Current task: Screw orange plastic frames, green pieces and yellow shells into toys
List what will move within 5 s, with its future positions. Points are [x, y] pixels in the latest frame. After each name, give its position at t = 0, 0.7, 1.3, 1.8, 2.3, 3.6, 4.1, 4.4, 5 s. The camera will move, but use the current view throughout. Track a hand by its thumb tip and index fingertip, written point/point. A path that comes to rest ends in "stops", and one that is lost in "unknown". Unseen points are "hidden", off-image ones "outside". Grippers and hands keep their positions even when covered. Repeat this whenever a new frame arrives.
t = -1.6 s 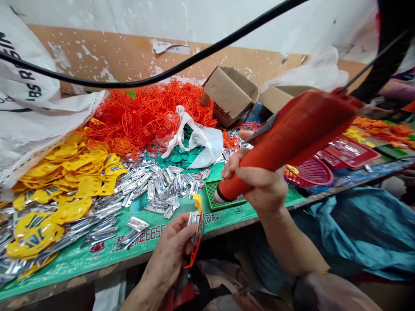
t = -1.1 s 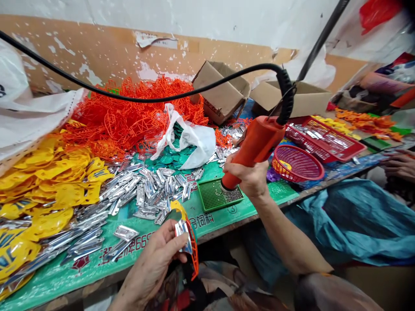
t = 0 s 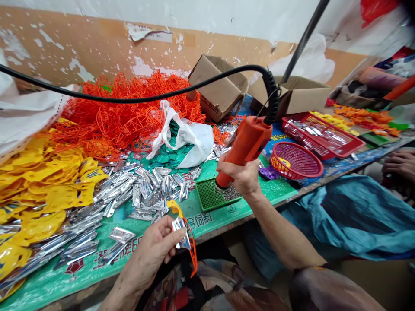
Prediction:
red electric screwdriver: [243, 149] [269, 135] [231, 156] [232, 154] [238, 154] [235, 167] [232, 173] [235, 180] [277, 145]
left hand: [188, 227]/[180, 235] [189, 219]/[179, 233] [194, 221]/[186, 228] [197, 220]/[190, 227] [193, 218]/[183, 226] [195, 223]/[191, 233] unknown
right hand: [219, 164]/[224, 161] [223, 168]/[227, 153] [175, 210]/[185, 205] [176, 210]/[185, 202] [187, 196]/[199, 186] [175, 220]/[186, 216] [171, 232]/[176, 214] [171, 238]/[184, 235] [219, 180]/[225, 165]

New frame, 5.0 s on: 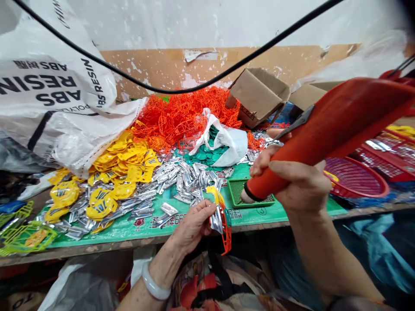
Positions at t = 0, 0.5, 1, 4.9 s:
red electric screwdriver: [321, 138] [291, 148] [288, 147] hidden
yellow and orange assembled toy: [220, 219] [216, 216] [216, 212] [89, 303]
left hand: [217, 204]/[213, 215] [216, 207]/[213, 215] [210, 205]/[214, 205] outside/[98, 302]
right hand: [269, 162]/[274, 153] [255, 163]/[262, 151] [253, 161]/[259, 156] unknown

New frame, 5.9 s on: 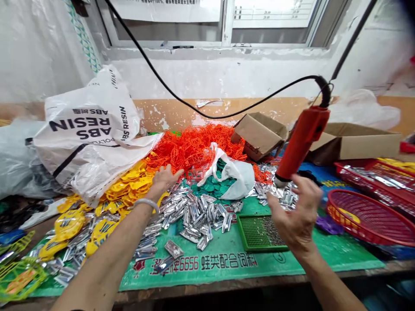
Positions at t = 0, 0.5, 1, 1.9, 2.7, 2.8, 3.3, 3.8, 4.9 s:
red electric screwdriver: [301, 143] [301, 143] [301, 143] [301, 143] [301, 143] [301, 143] [301, 143] [301, 143] [283, 167]
orange plastic frame: hidden hidden hidden [202, 242] [207, 246] [206, 246] [210, 252] [224, 261] [241, 264]
green plastic piece: hidden hidden [220, 182] [220, 238] [220, 246] [219, 248] [224, 256] [222, 258] [242, 263]
left hand: [180, 171]/[172, 167] [169, 167]/[163, 164] unknown
right hand: [266, 192]/[287, 176] [207, 190]/[209, 190] [216, 184]/[216, 188] [223, 249]/[213, 238] [222, 256]/[212, 239] [221, 258]/[212, 240] [222, 266]/[216, 246] [316, 183]/[351, 165] [259, 180]/[265, 174]

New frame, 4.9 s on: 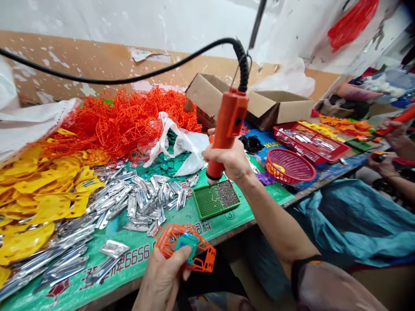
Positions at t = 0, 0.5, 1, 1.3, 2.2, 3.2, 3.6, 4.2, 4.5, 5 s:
red electric screwdriver: [226, 134] [232, 148] [233, 150] [234, 151] [263, 149] [246, 179] [254, 185] [256, 178] [257, 179] [253, 185]
orange plastic frame: [185, 247] [187, 247] [188, 247] [189, 247] [193, 244] [191, 246] [191, 248] [191, 248] [190, 249] [192, 253]
green plastic piece: [187, 245] [189, 245] [191, 244] [191, 244] [196, 241] [194, 242] [195, 243] [193, 242] [192, 244] [190, 247]
left hand: [195, 242]/[186, 232] [196, 241]/[189, 236] [197, 240]/[190, 234] [197, 240]/[190, 239] [201, 238]/[196, 238] [201, 240]/[198, 242] [204, 242]/[199, 245] [202, 241]/[198, 238] [201, 242]/[198, 237] [203, 247]/[198, 242]
right hand: [202, 152]/[209, 144] [211, 164]/[219, 156] [213, 167]/[219, 160] [213, 167]/[220, 161] [223, 175]/[225, 159] [200, 220]/[208, 169] [205, 226]/[211, 180] [206, 218]/[214, 175] [204, 221]/[213, 176] [197, 231]/[201, 190]

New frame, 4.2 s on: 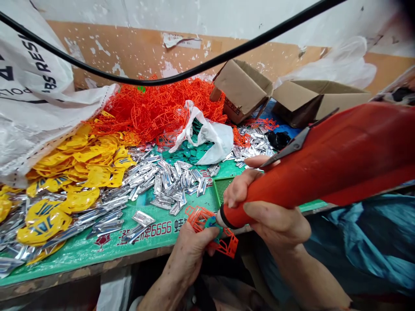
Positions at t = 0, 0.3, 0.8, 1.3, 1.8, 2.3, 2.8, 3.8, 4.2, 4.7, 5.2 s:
red electric screwdriver: [314, 168] [316, 169] [311, 175] [320, 182] [354, 158] [276, 89] stops
orange plastic frame: [211, 231] [211, 232] [213, 236] [211, 234] [209, 230] [202, 232] [195, 229] [198, 234] [196, 231] [199, 230] [201, 226]
left hand: [223, 226]/[218, 224] [222, 228]/[218, 223] [223, 233]/[218, 227] [221, 233]/[217, 233] [219, 232]/[219, 230] [201, 225]/[206, 226] [200, 224]/[206, 232] [207, 230]/[218, 234] [203, 232]/[212, 241] [203, 229]/[209, 224] [207, 232]/[203, 223]
right hand: [243, 203]/[251, 163] [240, 206]/[250, 164] [230, 215]/[236, 176] [233, 222]/[238, 180] [250, 206]/[249, 191] [219, 220]/[229, 191] [211, 238]/[202, 219] [215, 242]/[212, 221] [206, 243]/[206, 226] [206, 242]/[204, 222] [209, 237]/[203, 219]

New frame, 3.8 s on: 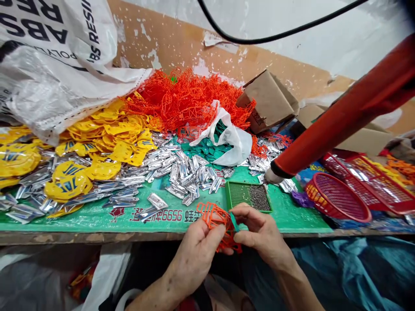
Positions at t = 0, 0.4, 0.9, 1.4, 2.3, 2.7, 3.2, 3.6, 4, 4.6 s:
orange plastic frame: [217, 225] [216, 222] [219, 221] [221, 219] [225, 220] [226, 220] [225, 217] [222, 215] stops
green plastic piece: [234, 223] [228, 224] [227, 224] [226, 223] [227, 221] [228, 222] [227, 219] [226, 215] [224, 212] [223, 212]
left hand: [227, 223]/[236, 230] [222, 225]/[230, 235] [223, 222]/[229, 219] [227, 225]/[223, 216] [226, 220]/[224, 210] [229, 221]/[227, 212] [226, 219]/[225, 209] [223, 214]/[221, 205] [222, 211]/[219, 203] [219, 211]/[215, 202]
right hand: [233, 236]/[230, 217] [223, 236]/[225, 220] [222, 235]/[223, 216] [225, 231]/[222, 213] [224, 233]/[239, 214] [222, 235]/[236, 221] [222, 231]/[235, 217] [220, 225]/[233, 210] [217, 223]/[230, 208] [217, 224]/[228, 207]

